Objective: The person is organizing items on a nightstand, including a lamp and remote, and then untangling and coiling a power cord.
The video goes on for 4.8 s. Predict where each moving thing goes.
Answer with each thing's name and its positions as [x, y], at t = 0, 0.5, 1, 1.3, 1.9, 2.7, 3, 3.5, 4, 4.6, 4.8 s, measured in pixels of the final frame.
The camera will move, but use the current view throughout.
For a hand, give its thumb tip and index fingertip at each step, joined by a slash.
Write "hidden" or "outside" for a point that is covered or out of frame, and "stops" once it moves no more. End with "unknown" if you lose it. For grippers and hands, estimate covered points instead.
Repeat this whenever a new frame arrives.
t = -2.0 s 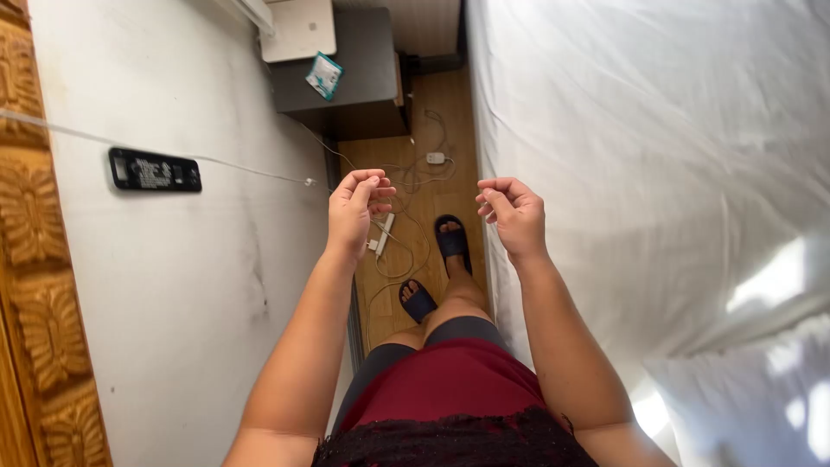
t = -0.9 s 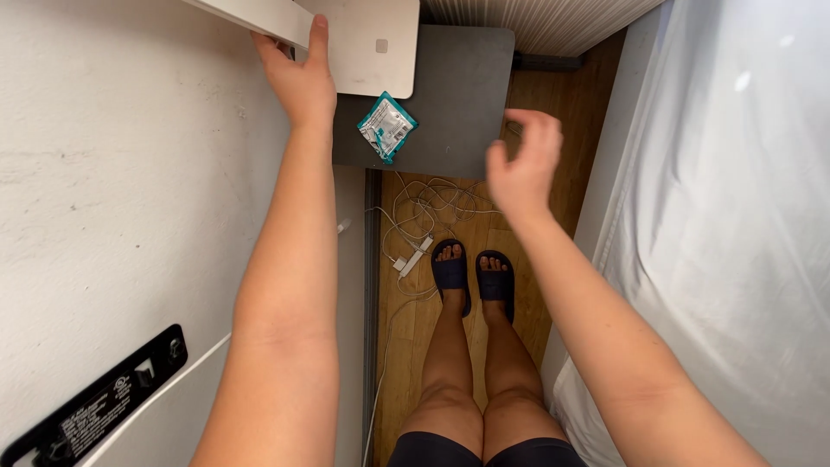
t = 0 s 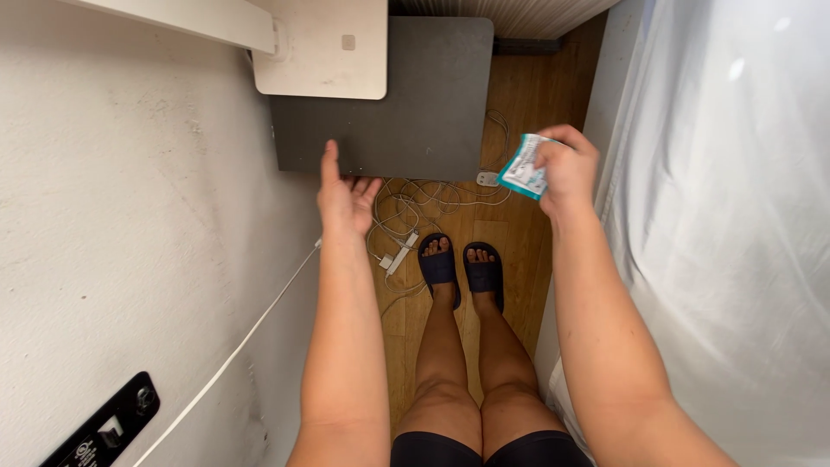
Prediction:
dark gray nightstand: [402, 110] [408, 97] [417, 110] [418, 103] [428, 114] [518, 123] stops
white desk lamp: [309, 42] [309, 42] [322, 75] [330, 93] [332, 112] [401, 121] stops
teal and white packet: [527, 166] [484, 177] [483, 194] [483, 193] [483, 219] [550, 228] [794, 160] outside stops
left hand: [331, 147]/[339, 159] [314, 123]/[275, 135] unknown
right hand: [538, 157]/[534, 135] [462, 117]/[477, 136] [468, 135]/[461, 140] [467, 135]/[462, 144] [490, 150]/[468, 163] [562, 171]/[568, 162] outside [593, 31]/[596, 17] [480, 106]/[468, 99] [450, 107]/[448, 110] [454, 109]/[448, 112]

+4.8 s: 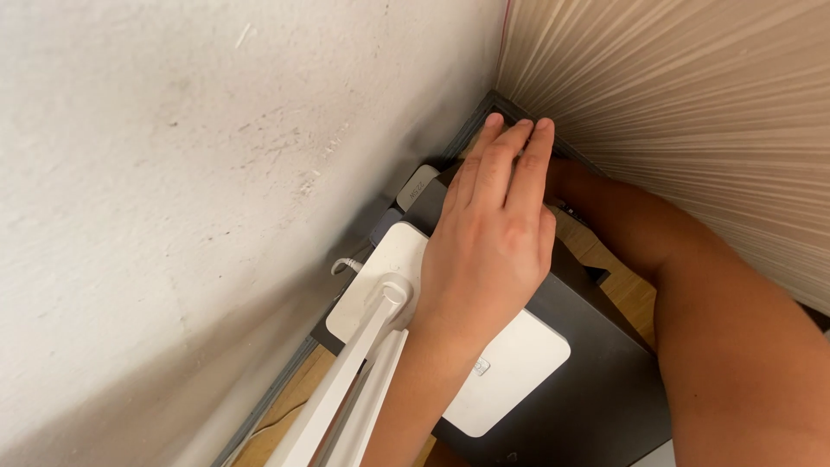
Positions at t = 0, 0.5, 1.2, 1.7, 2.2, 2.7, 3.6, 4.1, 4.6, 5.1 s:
white earbud case with ring strap: hidden hidden [618, 209] hidden outside outside outside outside outside outside
black hair tie: [754, 362] [754, 362] [754, 362] [754, 362] [754, 362] [705, 315] [687, 299] outside outside outside
left hand: [534, 198]/[542, 125] [516, 198]/[522, 128] [519, 161]/[529, 109] [820, 318]/outside [733, 326]/[731, 284] [681, 288]/[665, 266] [666, 285]/[650, 283] outside outside [385, 433]/[420, 353]
right hand: [510, 184]/[502, 177] [519, 190]/[517, 165] [586, 202]/[576, 186] outside outside outside outside outside outside outside

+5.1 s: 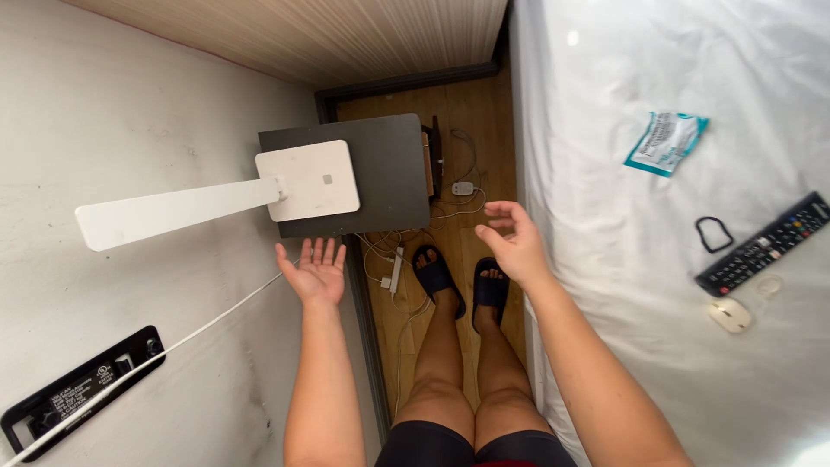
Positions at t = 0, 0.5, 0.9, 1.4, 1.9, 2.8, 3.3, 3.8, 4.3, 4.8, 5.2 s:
dark gray nightstand: [370, 175] [366, 178] [376, 192] [360, 140] [367, 137] [364, 113] stops
dark drawer with small knob: [437, 156] hidden hidden hidden hidden [446, 116] [458, 119] [456, 117] stops
left hand: [281, 246]/[312, 238] [285, 244]/[320, 226] [345, 221]/[365, 206] [321, 183]/[344, 165] [309, 197]/[316, 192] [399, 152]/[385, 129] [399, 154]/[385, 131] [395, 154]/[381, 132] [393, 154]/[380, 131] [391, 153]/[376, 130] [388, 153]/[373, 131]
right hand: [485, 225]/[492, 206] [382, 150]/[395, 156] [388, 188]/[397, 174] [374, 141]/[383, 125] [432, 104]/[425, 116] [438, 129]/[454, 111] [457, 134]/[456, 114] [453, 124]/[457, 107] [453, 127]/[453, 111] [448, 121]/[459, 101] [450, 121]/[458, 103]

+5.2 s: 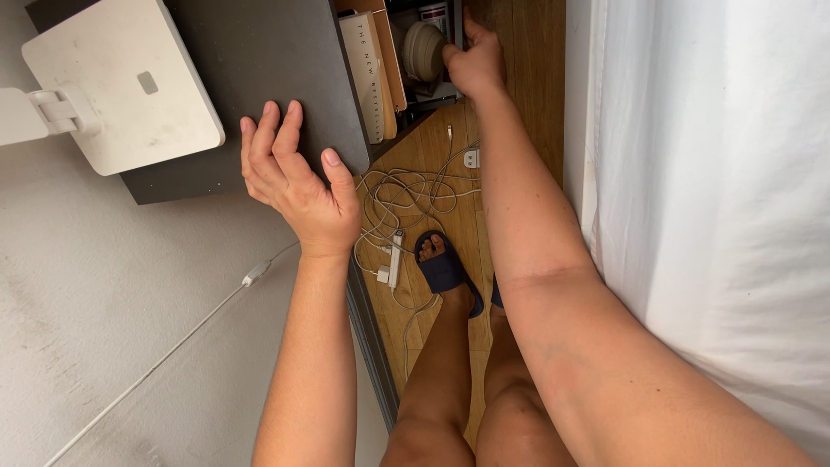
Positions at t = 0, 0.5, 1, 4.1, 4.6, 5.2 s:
dark drawer with small knob: [450, 45] [435, 50] [417, 70] [383, 88] [380, 84] [413, 30]
left hand: [330, 147]/[293, 107] [323, 150]/[283, 108] [433, 162]/[436, 143] [409, 155]/[413, 144] [378, 159]/[397, 139] [399, 247]/[412, 215]
right hand: [448, 50]/[459, 13] [440, 52]/[436, 12] [431, 68]/[432, 17] unknown

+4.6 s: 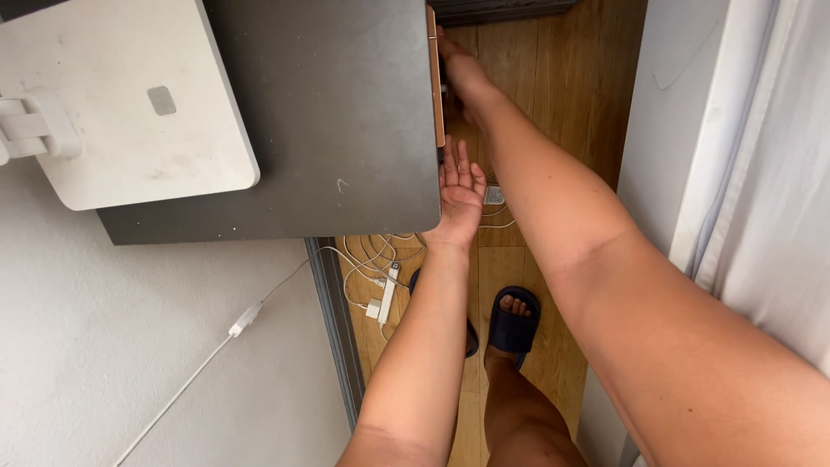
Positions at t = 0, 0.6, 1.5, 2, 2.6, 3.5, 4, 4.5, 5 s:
black TV remote: hidden outside outside outside outside [79, 31] outside outside outside
white earbud case with ring strap: hidden outside outside outside [720, 40] outside [269, 43] [239, 71] [193, 80]
dark drawer with small knob: [442, 91] outside stops
left hand: [418, 169]/[438, 149] [461, 279]/[473, 242] outside outside [267, 64]/[187, 44] [175, 126]/[84, 82] [76, 61]/outside [281, 128]/[213, 85] [223, 89]/[203, 101]
right hand: [442, 30]/[440, 36] [510, 226]/[520, 196] outside outside [621, 54]/outside outside [316, 80]/[238, 6] [267, 112]/[227, 35] [305, 171]/[265, 125]

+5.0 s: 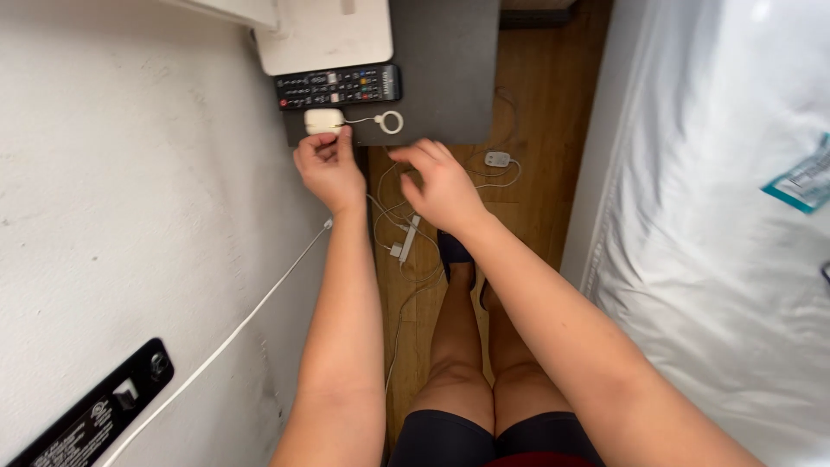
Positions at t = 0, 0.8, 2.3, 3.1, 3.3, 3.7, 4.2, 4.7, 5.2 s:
teal and white packet: [803, 179] [803, 179] [747, 311] [751, 286] [680, 273] [629, 265] [515, 63] outside outside
white earbud case with ring strap: [324, 122] [280, 64] [280, 64] [280, 64] [280, 64] [280, 64] [280, 64] [280, 64] [295, 62]
black hair tie: [825, 272] hidden hidden [791, 284] [733, 267] [694, 232] [576, 80] outside hidden
left hand: [344, 129]/[329, 134] [808, 261]/[813, 247] outside outside [792, 301]/[772, 286] [698, 241]/[667, 262] outside outside [355, 50]/[310, 29]
right hand: [406, 177]/[395, 154] [633, 292]/[634, 288] outside outside [802, 275]/[758, 265] [769, 233]/[743, 238] [581, 16]/[570, 41] outside outside

